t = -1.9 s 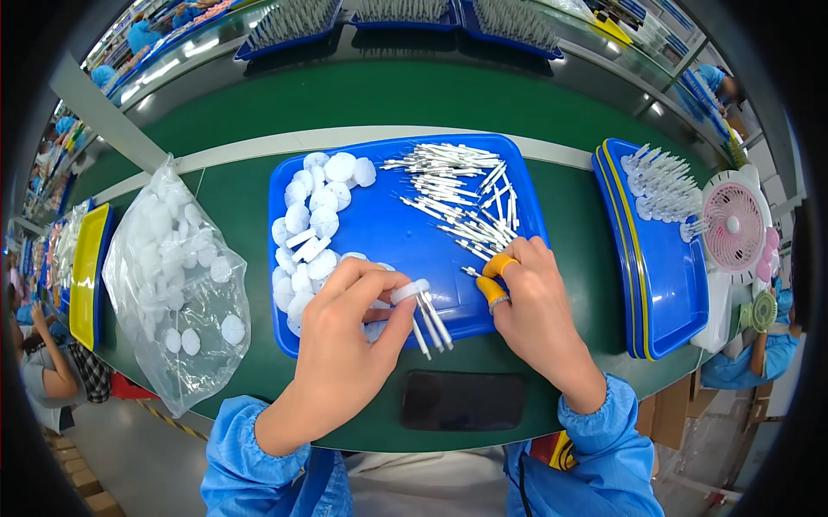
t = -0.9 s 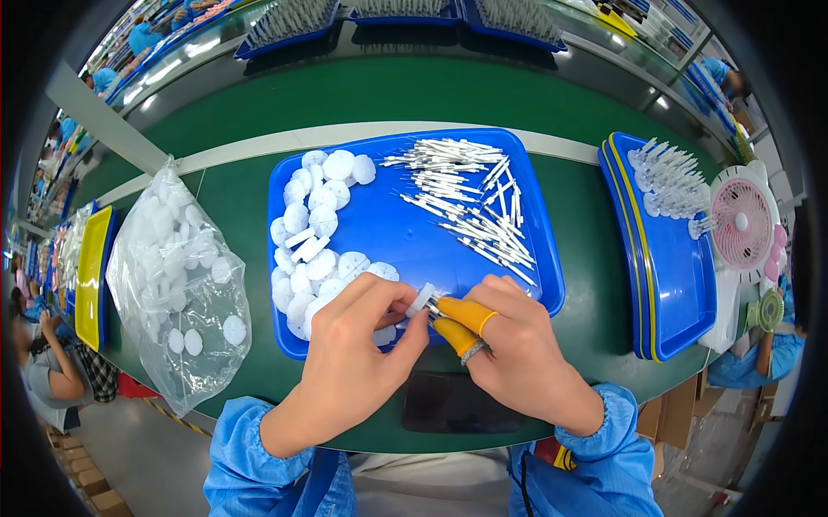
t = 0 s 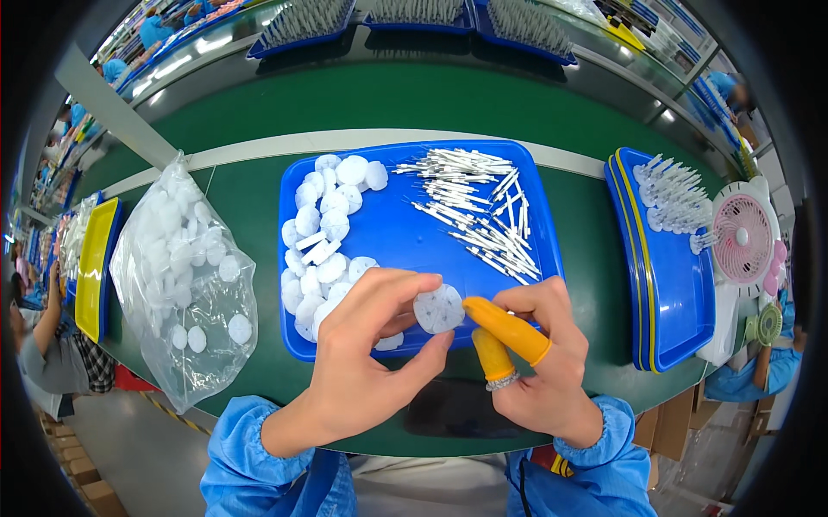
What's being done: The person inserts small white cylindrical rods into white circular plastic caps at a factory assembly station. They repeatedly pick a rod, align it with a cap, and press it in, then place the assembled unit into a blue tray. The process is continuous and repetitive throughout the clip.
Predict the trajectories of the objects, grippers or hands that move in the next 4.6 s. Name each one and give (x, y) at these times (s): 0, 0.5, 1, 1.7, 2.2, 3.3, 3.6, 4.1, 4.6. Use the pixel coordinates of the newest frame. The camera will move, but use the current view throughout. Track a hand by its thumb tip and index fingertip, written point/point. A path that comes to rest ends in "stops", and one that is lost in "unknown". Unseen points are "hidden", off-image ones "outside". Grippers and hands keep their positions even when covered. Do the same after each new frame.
white round plastic cap: (439, 309) (441, 309) (443, 312) (443, 313) (449, 326) (447, 315) (458, 319) (516, 294) (695, 244)
left hand: (442, 338)/(438, 280) (443, 339)/(438, 277) (443, 344)/(440, 280) (440, 345)/(440, 281) (447, 354)/(452, 288) (447, 346)/(446, 281) (456, 352)/(449, 273) (385, 303)/(388, 273) (391, 280)/(385, 267)
right hand: (489, 356)/(467, 310) (487, 371)/(457, 331) (495, 369)/(464, 327) (499, 355)/(475, 315) (495, 358)/(458, 318) (491, 368)/(463, 341) (476, 341)/(481, 304) (499, 302)/(503, 285) (695, 242)/(695, 233)

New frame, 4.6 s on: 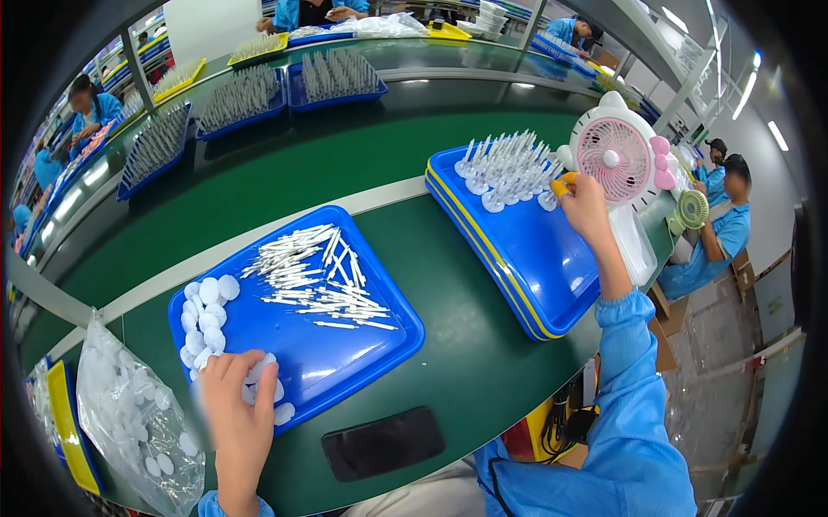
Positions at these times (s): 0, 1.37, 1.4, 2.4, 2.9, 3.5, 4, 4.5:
white round plastic cap: (549, 199) (520, 209) stops
white round plastic cap: (260, 370) (296, 374) (296, 374) (304, 386) (285, 373) (298, 377) (306, 385) (292, 376)
thin white rod: hidden (325, 331) (325, 331) (325, 331) (307, 364) (306, 375) (306, 387) (308, 403)
thin white rod: hidden hidden hidden hidden hidden (357, 318) (357, 318) (344, 330)
left hand: (267, 369)/(259, 360) (295, 389)/(289, 373) (295, 389)/(289, 372) (311, 398)/(299, 383) (289, 384)/(283, 370) (301, 389)/(291, 378) (308, 398)/(301, 385) (297, 387)/(292, 376)
right hand: (561, 191)/(558, 183) (351, 408)/(317, 385) (354, 408)/(316, 386) (341, 396)/(320, 383) (354, 379)/(326, 357) (363, 397)/(328, 376) (349, 405)/(327, 390) (372, 332)/(357, 321)

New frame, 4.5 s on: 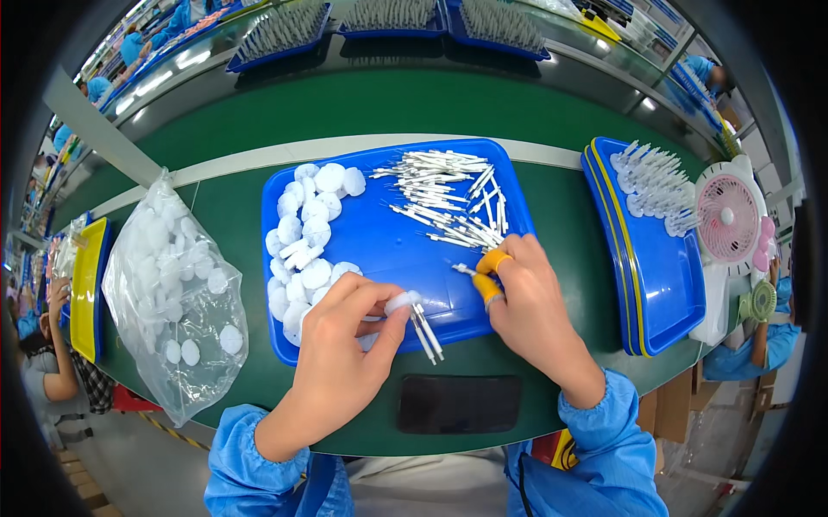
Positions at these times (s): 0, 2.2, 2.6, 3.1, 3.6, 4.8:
white round plastic cap: (402, 301) (409, 308) (409, 306) (413, 313) (422, 301) (421, 315)
thin white rod: hidden (428, 316) (432, 303) (427, 318) (447, 296) hidden
left hand: (403, 314)/(402, 301) (405, 320)/(402, 304) (406, 321)/(402, 307) (410, 330)/(407, 312) (427, 327)/(415, 282) (426, 341)/(420, 283)
right hand: (493, 284)/(484, 267) (473, 354)/(442, 320) (472, 350)/(449, 319) (460, 358)/(446, 334) (466, 343)/(443, 305) (478, 352)/(445, 311)

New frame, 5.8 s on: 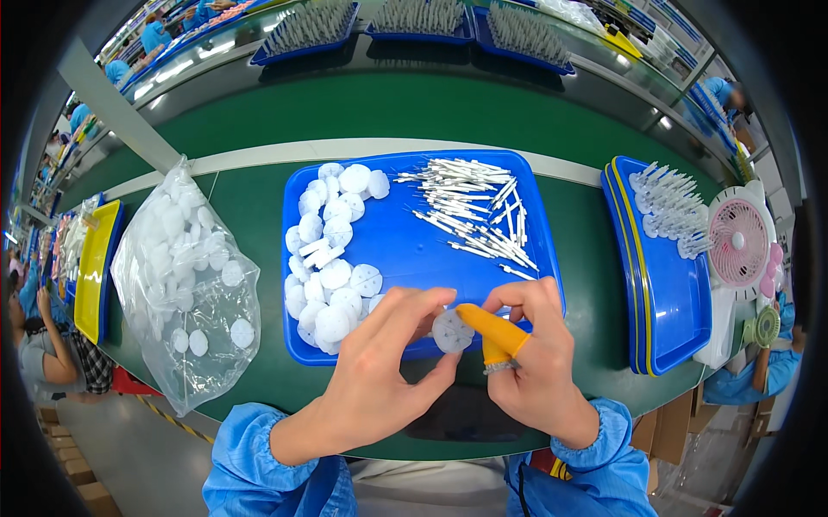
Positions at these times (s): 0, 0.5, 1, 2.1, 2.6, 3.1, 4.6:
white round plastic cap: (453, 330) (448, 326) (446, 323) (669, 258) (679, 250) stops
white round plastic cap: hidden hidden hidden hidden (385, 315) (383, 302) (435, 325)
thin white rod: (520, 273) (520, 273) (520, 273) (520, 273) (520, 273) (495, 283) (444, 328)
left hand: (445, 357)/(452, 297) (443, 354)/(445, 289) (438, 353)/(445, 291) (377, 309)/(375, 278) (385, 348)/(381, 317) (379, 313)/(376, 304) (430, 343)/(433, 322)
right hand: (495, 356)/(466, 317) (491, 375)/(462, 340) (487, 379)/(458, 347) (684, 258)/(684, 247) (623, 268)/(627, 246) (515, 302)/(505, 279) (466, 363)/(453, 340)

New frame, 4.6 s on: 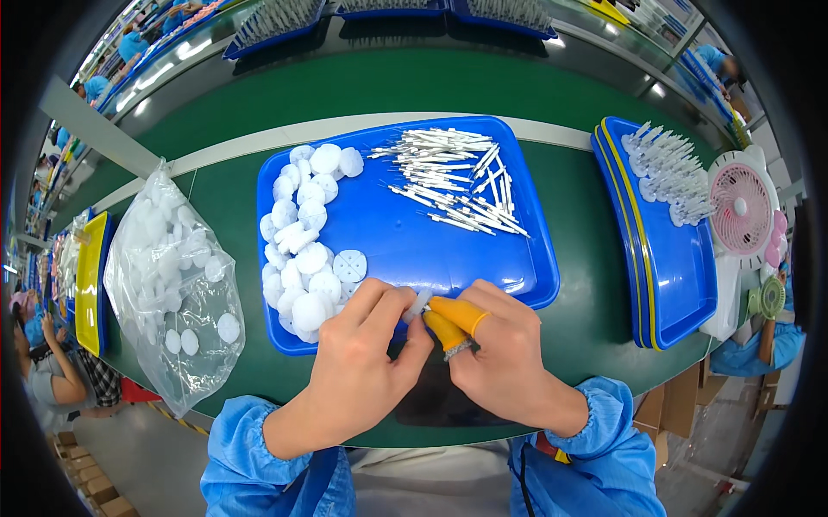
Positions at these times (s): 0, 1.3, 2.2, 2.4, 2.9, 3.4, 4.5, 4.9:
white round plastic cap: (418, 305) (410, 289) (404, 288) (400, 286) (404, 289) (410, 295) (400, 284) (406, 289)
thin white rod: hidden (430, 292) (427, 321) (422, 322) hidden hidden hidden hidden
thin white rod: hidden (471, 223) (472, 222) (453, 243) (430, 294) (421, 300) hidden hidden
thin white rod: hidden hidden hidden hidden hidden hidden (486, 232) (425, 297)
left hand: (415, 324)/(416, 302) (409, 305)/(399, 287) (404, 298)/(400, 285) (401, 298)/(398, 284) (404, 300)/(402, 283) (410, 308)/(401, 292) (402, 297)/(391, 289) (401, 302)/(400, 285)
right hand: (456, 344)/(439, 320) (469, 330)/(449, 300) (493, 243)/(487, 222) (482, 265)/(472, 240) (476, 331)/(446, 296) (457, 341)/(441, 319) (509, 250)/(504, 230) (474, 342)/(439, 307)

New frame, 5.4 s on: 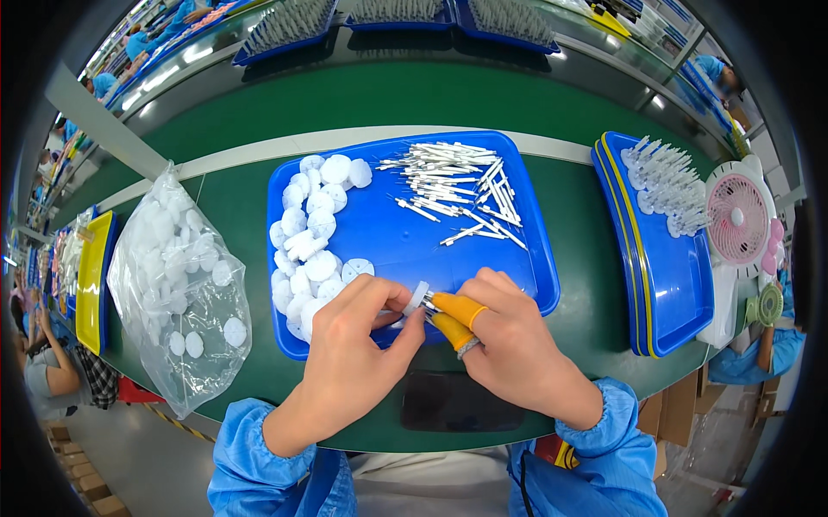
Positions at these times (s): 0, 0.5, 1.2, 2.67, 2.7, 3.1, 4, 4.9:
white round plastic cap: (417, 299) (415, 306) (423, 299) (432, 308) (433, 310) (441, 319) (436, 312) (515, 269)
left hand: (417, 312)/(408, 302) (414, 323)/(411, 305) (427, 329)/(417, 272) (427, 339)/(426, 277) (428, 339)/(426, 278) (438, 348)/(436, 285) (430, 343)/(430, 277) (371, 321)/(368, 291)
right hand: (464, 344)/(445, 314) (451, 335)/(429, 309) (483, 350)/(447, 305) (491, 347)/(461, 309) (491, 347)/(461, 309) (485, 347)/(444, 313) (486, 356)/(457, 324) (523, 278)/(528, 258)

